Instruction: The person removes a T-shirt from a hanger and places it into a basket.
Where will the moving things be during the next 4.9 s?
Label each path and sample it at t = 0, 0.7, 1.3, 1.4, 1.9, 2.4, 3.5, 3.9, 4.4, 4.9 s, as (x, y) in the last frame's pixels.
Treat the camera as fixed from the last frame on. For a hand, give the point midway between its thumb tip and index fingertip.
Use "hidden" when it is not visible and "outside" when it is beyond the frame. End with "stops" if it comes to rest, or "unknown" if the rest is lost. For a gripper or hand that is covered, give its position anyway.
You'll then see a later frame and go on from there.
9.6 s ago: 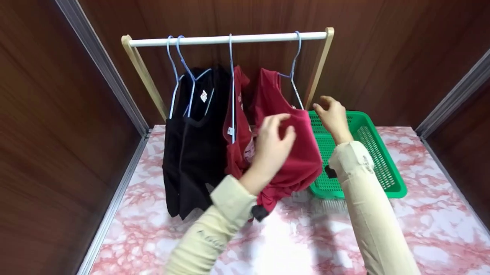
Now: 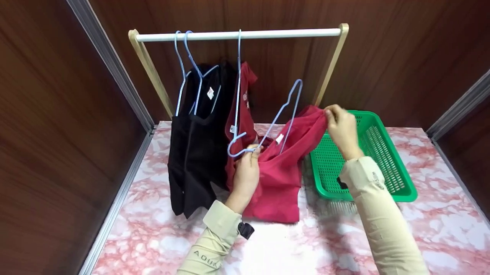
crimson T-shirt: (282, 170) (279, 184) (278, 188) (278, 187) (279, 187) (282, 172) (281, 175) (281, 175) (283, 174) (289, 158)
blue wire hanger: (272, 131) (270, 126) (272, 122) (275, 123) (272, 119) (262, 122) (262, 129) (267, 133) (276, 134) (282, 129)
left hand: (265, 145) (267, 135) (278, 140) (281, 142) (278, 135) (269, 128) (268, 114) (272, 118) (284, 123) (286, 117)
right hand: (330, 108) (278, 151) (276, 158) (279, 158) (280, 162) (280, 183) (280, 189) (281, 194) (285, 187) (303, 163)

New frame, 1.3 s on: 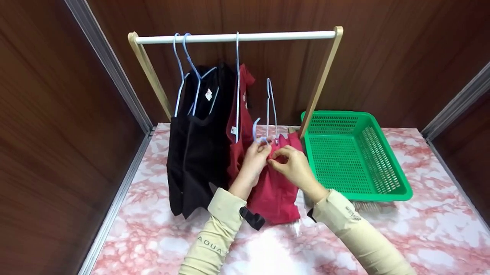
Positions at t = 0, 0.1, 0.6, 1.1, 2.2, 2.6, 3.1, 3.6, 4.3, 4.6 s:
crimson T-shirt: (276, 187) (276, 187) (276, 187) (280, 172) (279, 176) (279, 176) (281, 174) (287, 158) (329, 139) (347, 148)
blue wire hanger: (269, 122) (272, 124) (270, 120) (260, 122) (260, 130) (265, 133) (274, 134) (280, 129) (282, 117) (287, 113)
left hand: (276, 140) (278, 142) (275, 135) (266, 128) (266, 115) (269, 119) (281, 123) (283, 117) (291, 98) (294, 93)
right hand: (274, 158) (276, 158) (277, 162) (278, 183) (278, 189) (279, 195) (283, 188) (300, 163) (348, 142) (364, 148)

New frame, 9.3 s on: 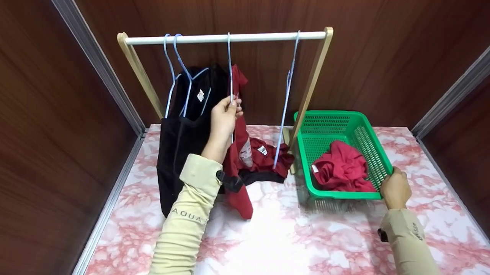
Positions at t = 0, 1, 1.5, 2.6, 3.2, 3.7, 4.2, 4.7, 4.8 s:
dark red printed T-shirt: (241, 151) (250, 138) (251, 141) (257, 146) (259, 154) (259, 157) (257, 164) (260, 169) (261, 170)
light blue wire hanger: (231, 93) (240, 88) (242, 105) (243, 135) (245, 140) (249, 147) (260, 151) stops
left hand: (240, 97) (243, 95) (245, 113) (246, 143) (247, 147) (251, 153) (261, 159) stops
right hand: (396, 169) (395, 169) (396, 169) (396, 169) (320, 153) (273, 147) (267, 141) (270, 143) (271, 144)

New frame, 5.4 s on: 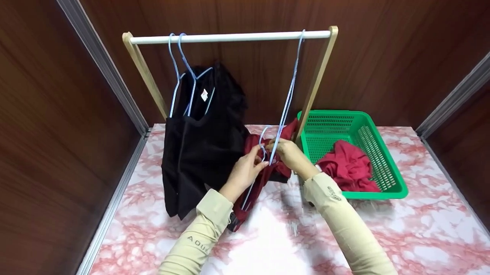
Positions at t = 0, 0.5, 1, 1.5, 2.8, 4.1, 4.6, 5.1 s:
dark red printed T-shirt: (264, 173) (265, 168) (263, 166) (259, 167) (249, 175) (254, 188) stops
light blue wire hanger: (260, 160) (259, 152) (255, 154) (249, 153) (238, 137) (242, 138) (242, 133) (246, 131)
left hand: (269, 151) (265, 151) (255, 152) (245, 150) (237, 136) (256, 152) (257, 143) (256, 141)
right hand: (273, 147) (276, 143) (302, 131) (315, 131) (273, 153) (259, 167) (262, 172) (264, 181)

